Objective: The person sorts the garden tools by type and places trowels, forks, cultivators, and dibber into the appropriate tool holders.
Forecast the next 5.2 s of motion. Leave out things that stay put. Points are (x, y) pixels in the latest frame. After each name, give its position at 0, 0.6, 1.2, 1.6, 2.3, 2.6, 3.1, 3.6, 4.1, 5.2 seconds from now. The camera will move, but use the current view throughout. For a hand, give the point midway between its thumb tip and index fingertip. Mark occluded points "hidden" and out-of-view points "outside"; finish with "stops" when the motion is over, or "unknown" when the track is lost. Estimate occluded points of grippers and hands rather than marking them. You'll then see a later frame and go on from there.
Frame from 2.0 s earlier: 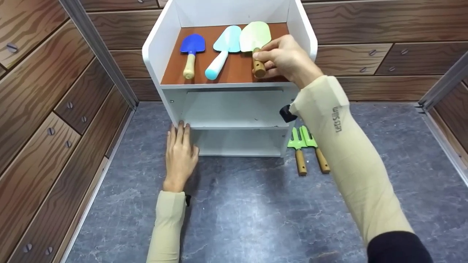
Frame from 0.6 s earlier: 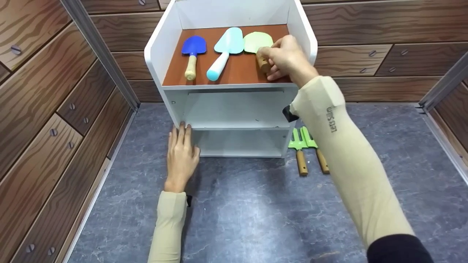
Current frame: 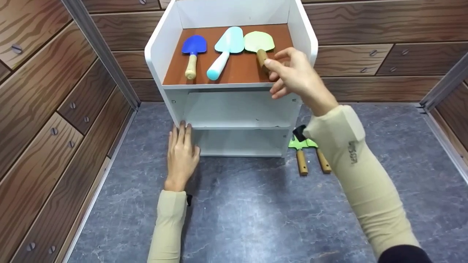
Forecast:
right hand: (274, 66) (288, 82) (297, 100) (300, 105) (310, 120) (315, 123) (320, 132) (320, 141) (315, 148) (308, 157)

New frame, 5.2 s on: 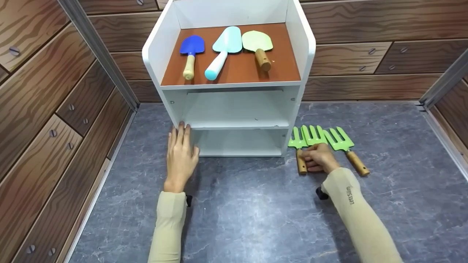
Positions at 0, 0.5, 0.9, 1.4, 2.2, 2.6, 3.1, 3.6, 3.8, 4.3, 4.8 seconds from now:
green garden fork with wooden handle: (298, 149) (298, 149) (299, 149) (300, 149) (303, 145) (305, 147) (310, 151) (316, 156) (317, 157) (316, 160) (312, 162)
right hand: (308, 156) (306, 158) (307, 158) (307, 157) (309, 155) (310, 156) (318, 159) (321, 164) (323, 167) (324, 169) (321, 172)

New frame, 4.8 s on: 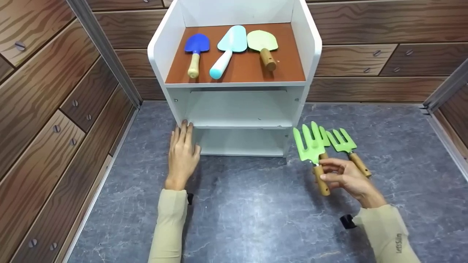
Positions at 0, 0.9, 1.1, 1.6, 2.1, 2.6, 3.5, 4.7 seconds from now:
green garden fork with wooden handle: (315, 163) (303, 161) (297, 157) (280, 149) (270, 139) (259, 134) (242, 125) (211, 115)
right hand: (323, 173) (310, 169) (306, 167) (291, 159) (281, 150) (271, 145) (254, 137) (220, 125)

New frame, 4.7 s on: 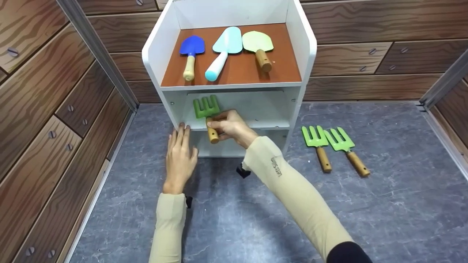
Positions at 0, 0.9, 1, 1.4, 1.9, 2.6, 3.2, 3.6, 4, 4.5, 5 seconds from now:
right hand: (217, 127) (209, 121) (210, 122) (223, 125) (241, 129) (262, 139) (279, 143) (291, 144) (301, 143) (317, 143) (327, 147)

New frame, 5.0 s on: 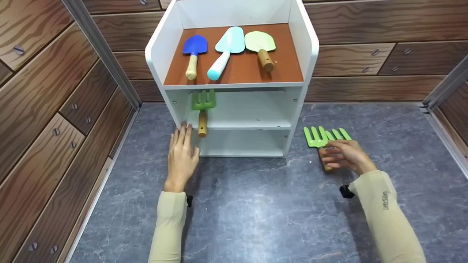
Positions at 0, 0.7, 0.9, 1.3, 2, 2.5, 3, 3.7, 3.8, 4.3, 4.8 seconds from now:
right hand: (329, 147) (337, 149) (334, 151) (326, 155) (325, 158) (326, 157) (325, 157) (322, 157) (322, 157) (321, 159) (321, 162)

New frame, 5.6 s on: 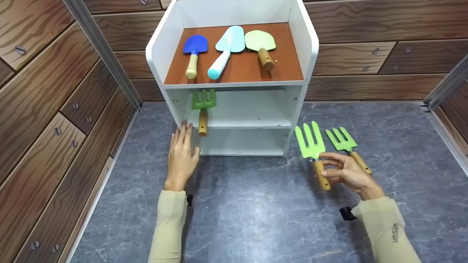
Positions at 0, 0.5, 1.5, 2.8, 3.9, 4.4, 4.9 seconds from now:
green garden fork with wooden handle: (316, 159) (315, 161) (306, 162) (283, 145) (260, 128) (247, 117) (238, 111)
right hand: (324, 167) (323, 169) (314, 169) (293, 153) (271, 138) (258, 127) (246, 120)

